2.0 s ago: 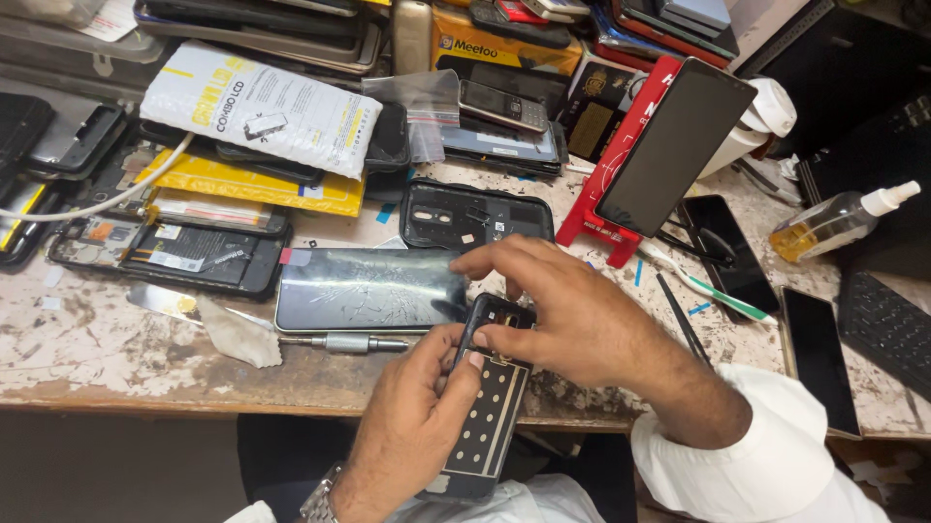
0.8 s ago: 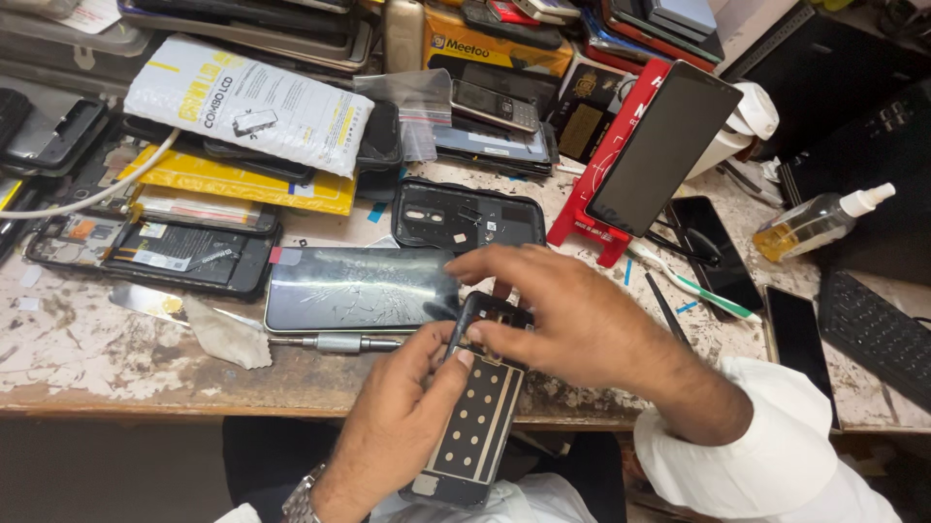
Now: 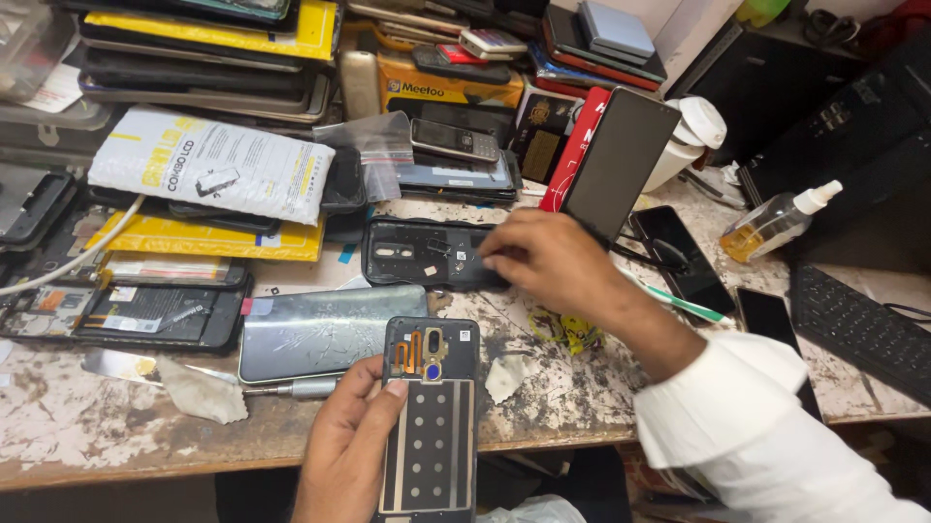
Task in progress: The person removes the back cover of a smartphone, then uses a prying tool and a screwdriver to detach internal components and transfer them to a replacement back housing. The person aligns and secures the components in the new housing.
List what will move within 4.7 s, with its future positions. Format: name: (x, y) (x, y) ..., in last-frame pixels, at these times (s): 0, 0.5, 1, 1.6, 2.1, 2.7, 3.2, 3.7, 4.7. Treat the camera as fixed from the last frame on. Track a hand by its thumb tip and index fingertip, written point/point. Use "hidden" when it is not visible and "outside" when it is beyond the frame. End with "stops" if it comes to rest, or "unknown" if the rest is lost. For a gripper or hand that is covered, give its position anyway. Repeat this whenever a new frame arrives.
opened black smartphone with dotted battery cover: (431, 423) (425, 428) (428, 436) (450, 427) (435, 434) (443, 426) (447, 423) (443, 416) (445, 424)
tiny metal connector bracket: hidden hidden (521, 290) (529, 366) (502, 368) (471, 370) (452, 376) (447, 380) (452, 390)
left hand: (396, 387)/(415, 363) (397, 388)/(415, 366) (397, 383)/(418, 382) (424, 389)/(441, 365) (422, 411)/(429, 366) (425, 400)/(424, 347) (441, 398)/(448, 374) (440, 396)/(444, 389) (447, 400)/(451, 394)
right hand: (489, 264)/(485, 253) (456, 271)/(463, 258) (535, 304)/(534, 295) (560, 386)/(534, 368) (468, 404)/(418, 383) (487, 376)/(480, 363) (473, 388)/(468, 377) (461, 390)/(462, 376) (467, 397)/(464, 380)

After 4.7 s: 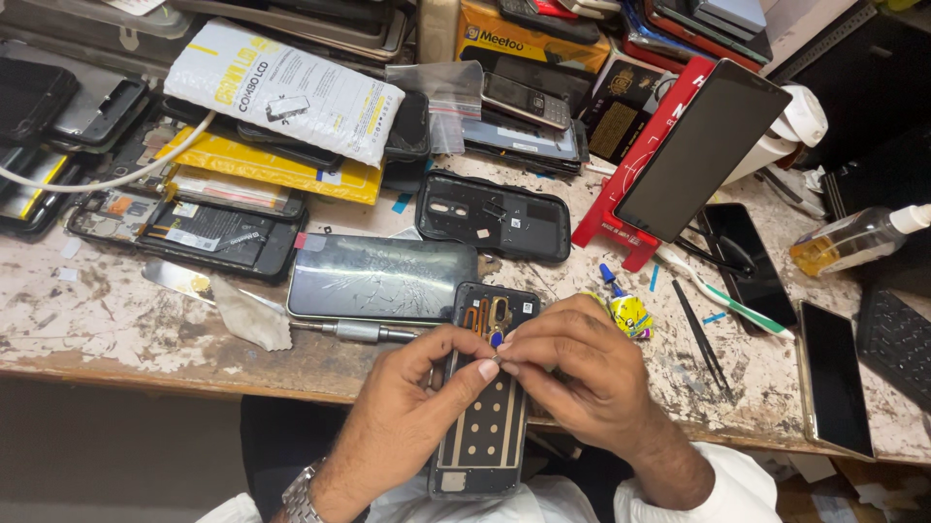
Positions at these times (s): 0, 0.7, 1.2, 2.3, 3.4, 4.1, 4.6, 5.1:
opened black smartphone with dotted battery cover: (486, 392) (492, 379) (481, 354) (460, 334) (458, 357) (457, 385) (461, 382) (478, 387)
tiny metal connector bracket: (498, 359) (505, 342) (501, 347) (419, 313) (423, 319) hidden hidden hidden
left hand: (491, 369)/(494, 363) (479, 371)/(458, 289) (455, 344)/(461, 296) (438, 357)/(437, 290) (414, 328)/(440, 308) (415, 337)/(426, 307) (427, 341)/(432, 309) (439, 339)/(449, 304)
right hand: (512, 369)/(514, 351) (520, 346)/(527, 337) (518, 355)/(527, 344) (437, 327)/(436, 313) (469, 355)/(435, 321) (555, 409)/(549, 389) (696, 364)/(695, 347) (701, 355)/(702, 336)

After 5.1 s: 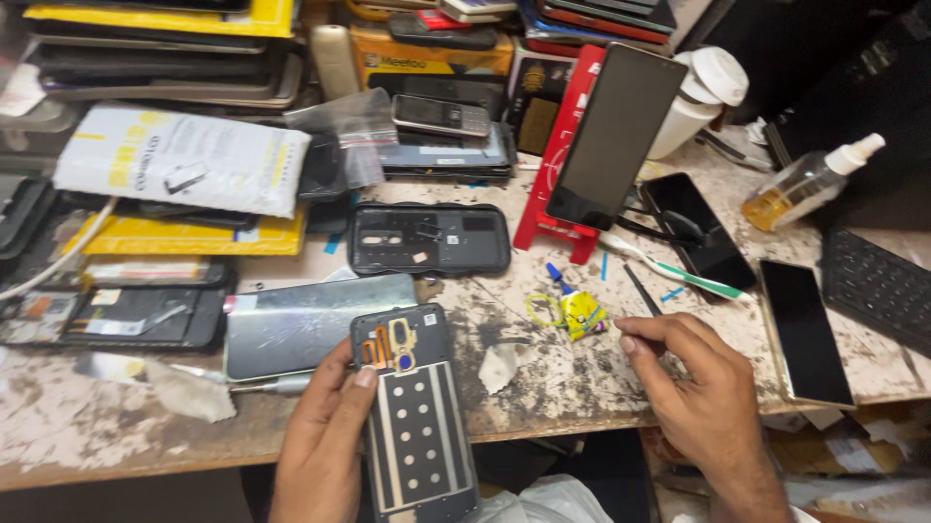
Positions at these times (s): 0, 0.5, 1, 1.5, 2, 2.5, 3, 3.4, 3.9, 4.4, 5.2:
opened black smartphone with dotted battery cover: (415, 418) (406, 417) (402, 426) (409, 424) (410, 428) (399, 446) (387, 457) (387, 461) (389, 456) (388, 457) (398, 454)
left hand: (364, 378)/(376, 338) (358, 390)/(366, 334) (357, 382)/(372, 341) (358, 392)/(375, 340) (368, 400)/(379, 343) (379, 426)/(382, 349) (374, 430)/(376, 350) (369, 429)/(385, 354) (371, 425)/(382, 351) (366, 426)/(381, 350) (376, 428)/(389, 350)
right hand: (631, 344)/(629, 324) (594, 356)/(593, 333) (555, 388)/(551, 361) (530, 425)/(524, 401) (498, 438)/(492, 420) (372, 408)/(363, 387) (403, 411)/(352, 399) (412, 397)/(363, 384) (409, 412)/(363, 394) (412, 413)/(362, 398) (439, 373)/(387, 361)

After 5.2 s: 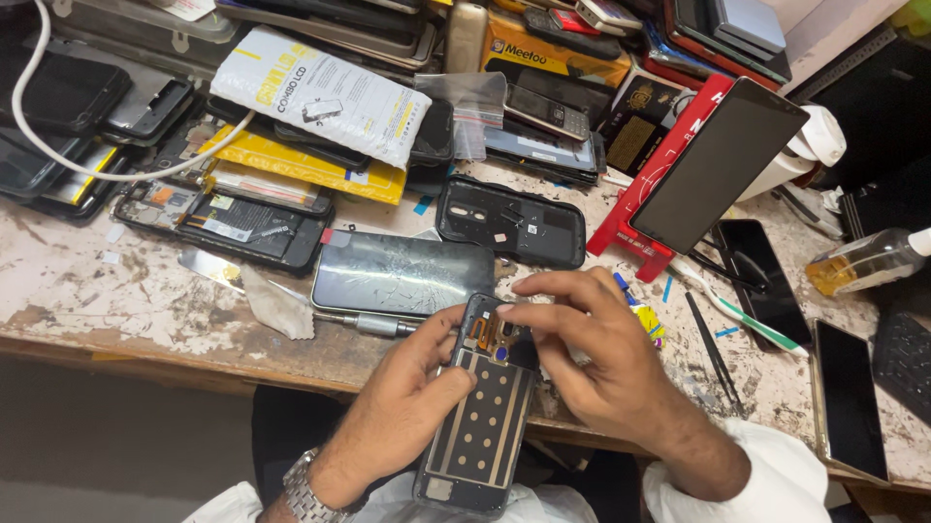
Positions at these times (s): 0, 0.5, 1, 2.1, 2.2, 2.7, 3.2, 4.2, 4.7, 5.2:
opened black smartphone with dotted battery cover: (480, 405) (492, 385) (493, 383) (243, 374) (251, 383) (256, 397) (292, 387) (396, 404) (411, 402) (481, 383)
silver precision screwdriver: (377, 325) (377, 325) (377, 325) (377, 325) (377, 325) (365, 333) (553, 318) (576, 304) (589, 363) (630, 395)
black phone back cover: (511, 222) (511, 222) (511, 222) (511, 222) (511, 222) (511, 222) (511, 222) (515, 232) (552, 267) (570, 282)
left hand: (466, 376)/(485, 311) (472, 334)/(490, 308) (465, 327)/(461, 295) (170, 330)/(178, 282) (183, 348)/(191, 300) (198, 370)/(201, 333) (241, 351)/(247, 316) (358, 360)/(366, 321) (374, 353)/(381, 314) (453, 332)/(463, 297)
right hand: (542, 338)/(505, 313) (625, 392)/(617, 373) (591, 433)/(592, 416) (570, 401)/(564, 378) (496, 388)/(492, 358) (389, 347)/(400, 326) (573, 304)/(556, 289) (578, 295)/(585, 286) (581, 341)/(596, 340) (618, 384)/(627, 362)

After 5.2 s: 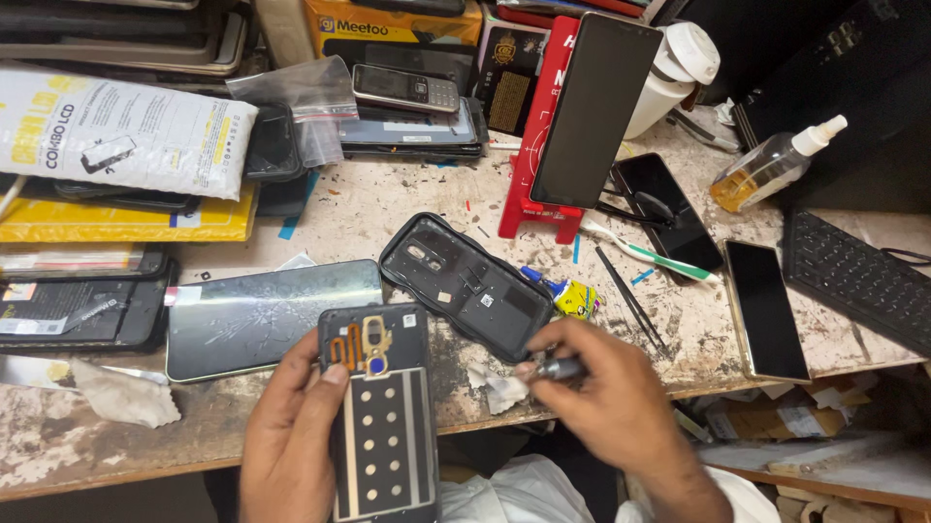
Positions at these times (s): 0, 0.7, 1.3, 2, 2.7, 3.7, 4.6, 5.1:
opened black smartphone with dotted battery cover: (381, 421) (402, 401) (399, 393) (387, 397) (391, 401) (389, 405) (375, 421) (375, 423)
silver precision screwdriver: (560, 369) (560, 304) (539, 309) (463, 347) (467, 354) (466, 354) (372, 377) (380, 365)
left hand: (334, 376)/(343, 329) (363, 352)/(326, 275) (382, 361)/(341, 273) (390, 365)/(400, 355) (394, 367)/(404, 358) (393, 384)/(371, 286) (380, 398)/(351, 287) (379, 391)/(345, 285)
right hand: (529, 378)/(536, 350) (564, 313)/(563, 296) (549, 322)/(547, 304) (479, 363)/(475, 344) (481, 370)/(477, 354) (481, 382)/(470, 364) (420, 412)/(372, 378) (398, 396)/(362, 349)

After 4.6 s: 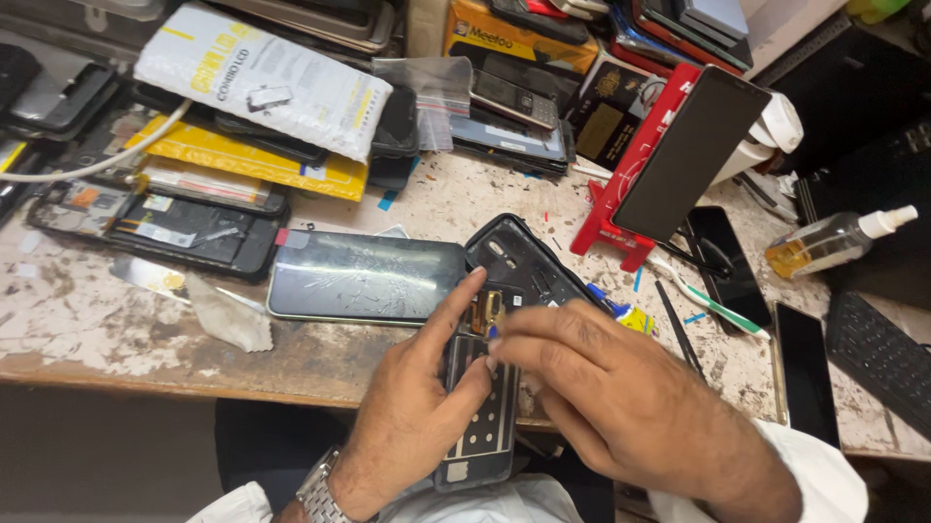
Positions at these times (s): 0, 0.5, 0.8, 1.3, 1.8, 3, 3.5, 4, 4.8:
opened black smartphone with dotted battery cover: (479, 389) (480, 391) (482, 388) (486, 389) (485, 386) (470, 367) (476, 365) stops
silver precision screwdriver: (502, 346) (516, 336) (512, 338) (506, 342) (508, 341) (633, 317) (611, 319) (579, 346) (569, 356)
left hand: (486, 369)/(477, 266) (487, 364)/(473, 263) (484, 363)/(474, 260) (487, 366)/(476, 263) (488, 366)/(477, 263) (462, 340)/(423, 250) (478, 350)/(436, 255) (502, 354)/(502, 333) (498, 352)/(500, 340)
right hand: (536, 386)/(510, 345) (526, 366)/(508, 318) (522, 355)/(508, 302) (529, 365)/(510, 325) (539, 371)/(521, 340) (625, 321)/(623, 303) (609, 326)/(607, 308) (588, 360)/(593, 340) (576, 376)/(584, 356)

